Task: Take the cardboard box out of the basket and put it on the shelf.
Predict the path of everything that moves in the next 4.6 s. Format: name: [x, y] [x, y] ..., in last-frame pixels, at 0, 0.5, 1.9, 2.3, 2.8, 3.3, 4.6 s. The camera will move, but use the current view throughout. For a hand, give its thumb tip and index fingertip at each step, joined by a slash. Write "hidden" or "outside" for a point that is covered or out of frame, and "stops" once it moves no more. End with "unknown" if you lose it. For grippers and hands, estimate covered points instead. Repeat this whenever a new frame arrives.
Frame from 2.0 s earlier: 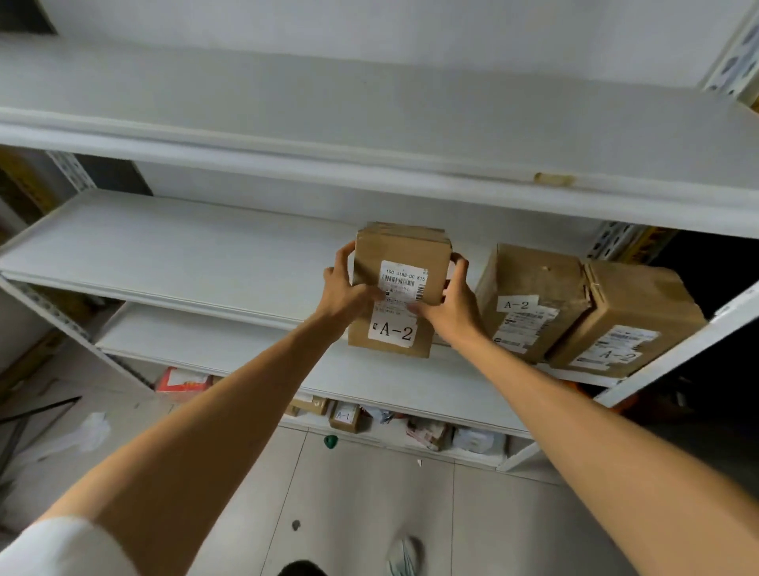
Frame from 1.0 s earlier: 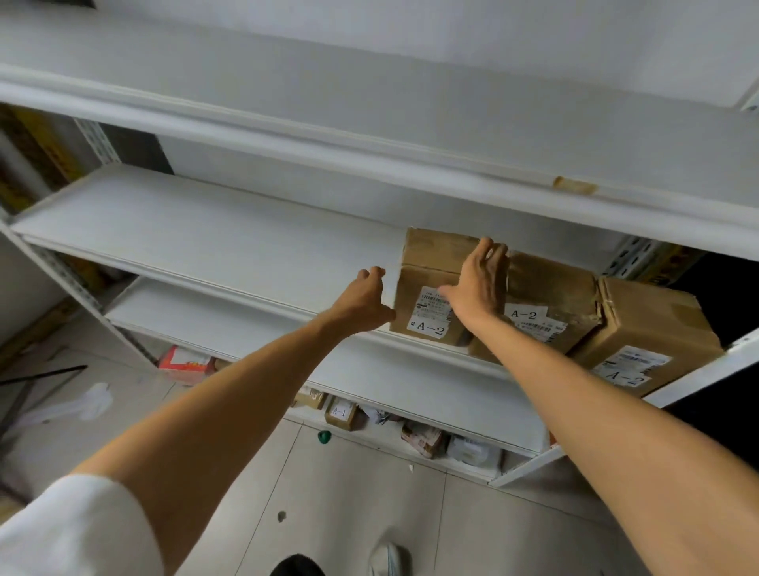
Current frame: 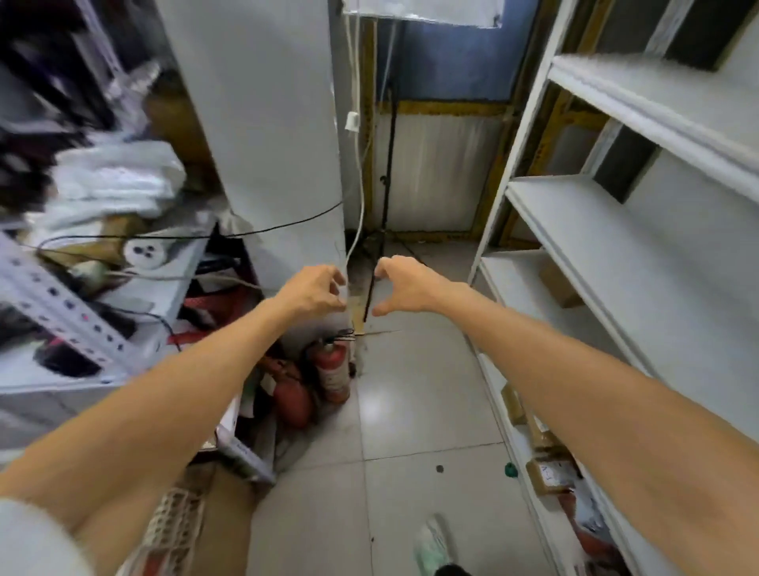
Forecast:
left hand: [343, 305]/[341, 285] [154, 366]/[135, 353] outside outside outside outside outside
right hand: [369, 315]/[377, 274] [186, 349]/[174, 311] outside outside outside [21, 560]/[15, 519] outside

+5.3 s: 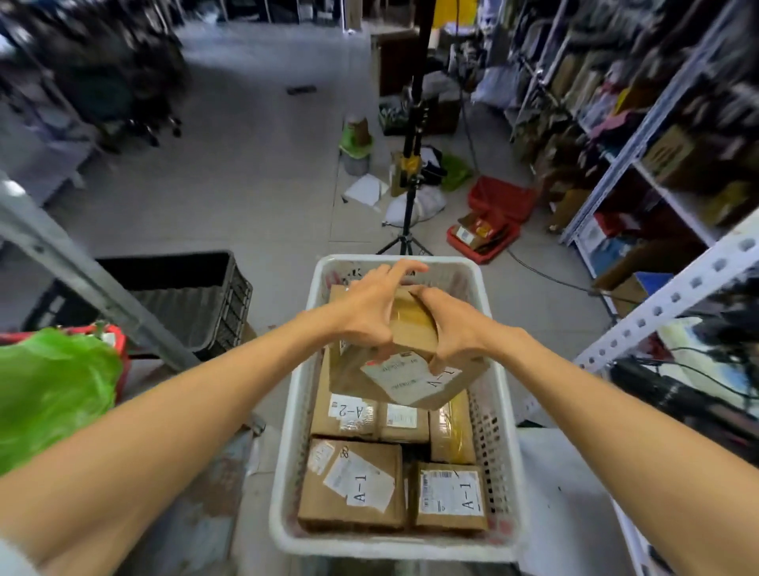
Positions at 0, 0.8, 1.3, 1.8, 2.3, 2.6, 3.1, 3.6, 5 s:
A-1 cardboard box with red-marked label: [407, 354] [417, 288] [448, 356] outside outside hidden hidden hidden hidden
left hand: [391, 357]/[426, 273] [427, 314]/[391, 253] [415, 422]/[424, 306] outside unknown
right hand: [423, 372]/[406, 293] [433, 298]/[442, 252] [443, 393]/[514, 328] outside unknown

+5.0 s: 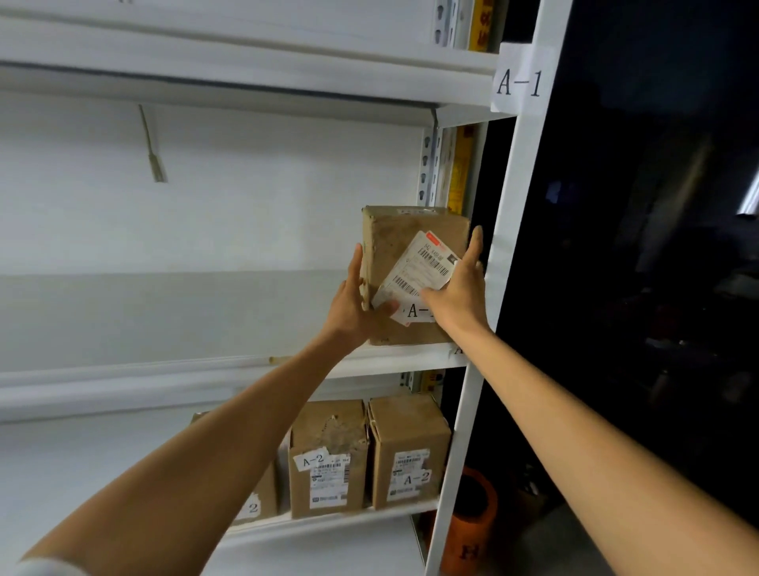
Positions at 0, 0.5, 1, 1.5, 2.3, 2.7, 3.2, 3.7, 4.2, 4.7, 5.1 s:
A-1 cardboard box with red-marked label: [415, 276] [399, 280] hidden hidden hidden hidden hidden hidden hidden hidden hidden
left hand: [400, 299]/[359, 239] [180, 339]/[178, 306] unknown
right hand: [419, 287]/[477, 228] [204, 335]/[228, 280] unknown

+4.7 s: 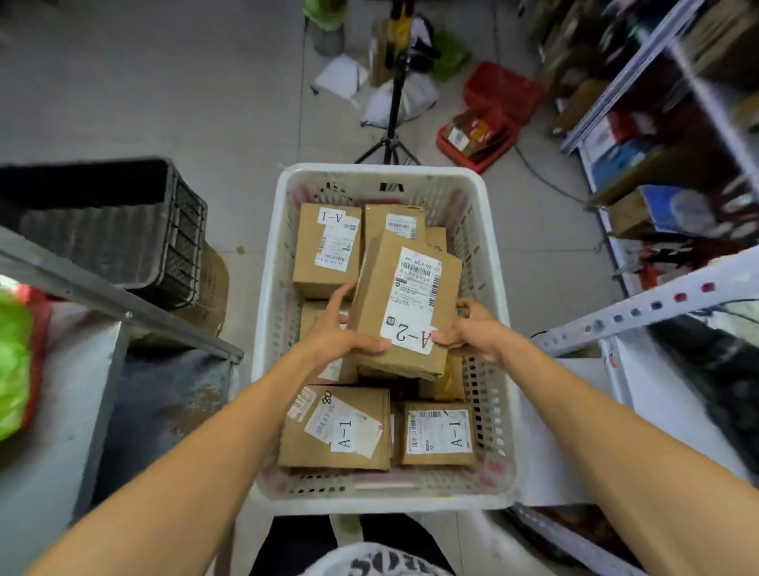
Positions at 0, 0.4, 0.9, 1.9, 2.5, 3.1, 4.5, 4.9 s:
cardboard box with A-2 atop its label: [407, 305] [392, 259] [342, 247] outside outside hidden hidden hidden
left hand: [389, 348]/[357, 284] [378, 302]/[329, 228] [323, 234]/[227, 83] outside/[420, 400] outside unknown
right hand: [432, 345]/[444, 308] [423, 292]/[473, 225] [353, 276]/[352, 154] outside/[691, 506] outside unknown

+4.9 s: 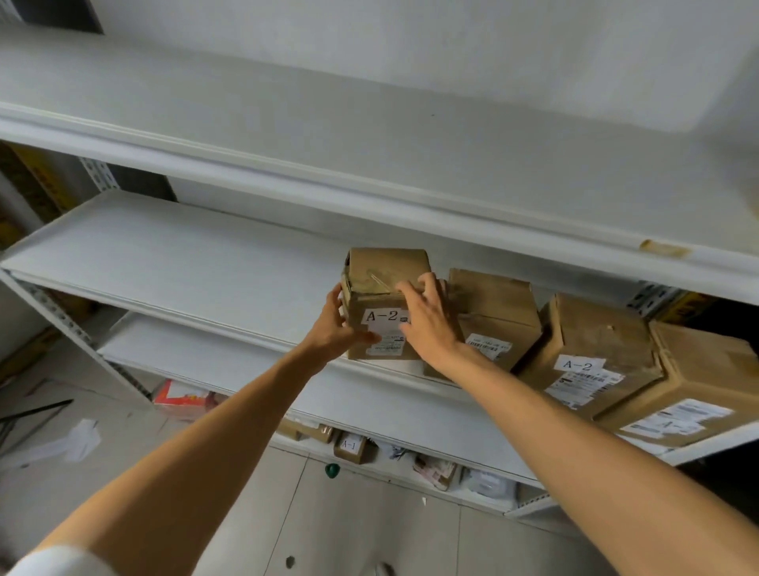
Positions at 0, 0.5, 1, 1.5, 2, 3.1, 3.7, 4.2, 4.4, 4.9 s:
cardboard box with A-2 atop its label: [387, 302] [380, 310] [395, 321] stops
left hand: [379, 342]/[355, 285] [365, 335]/[357, 285] [244, 355]/[233, 303] outside unknown
right hand: [415, 320]/[395, 290] [412, 311]/[389, 284] [270, 347]/[267, 305] outside unknown

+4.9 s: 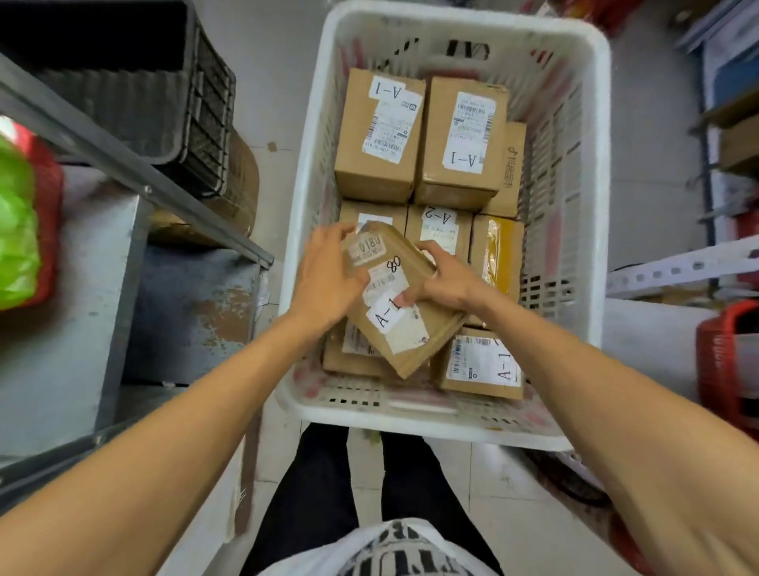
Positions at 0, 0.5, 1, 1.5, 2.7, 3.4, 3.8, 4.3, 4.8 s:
A-1 cardboard box marked 80: [397, 298] [557, 50] hidden hidden hidden hidden hidden hidden hidden
left hand: [365, 271]/[356, 225] [563, 106]/outside unknown
right hand: [393, 302]/[410, 245] [551, 89]/outside outside unknown

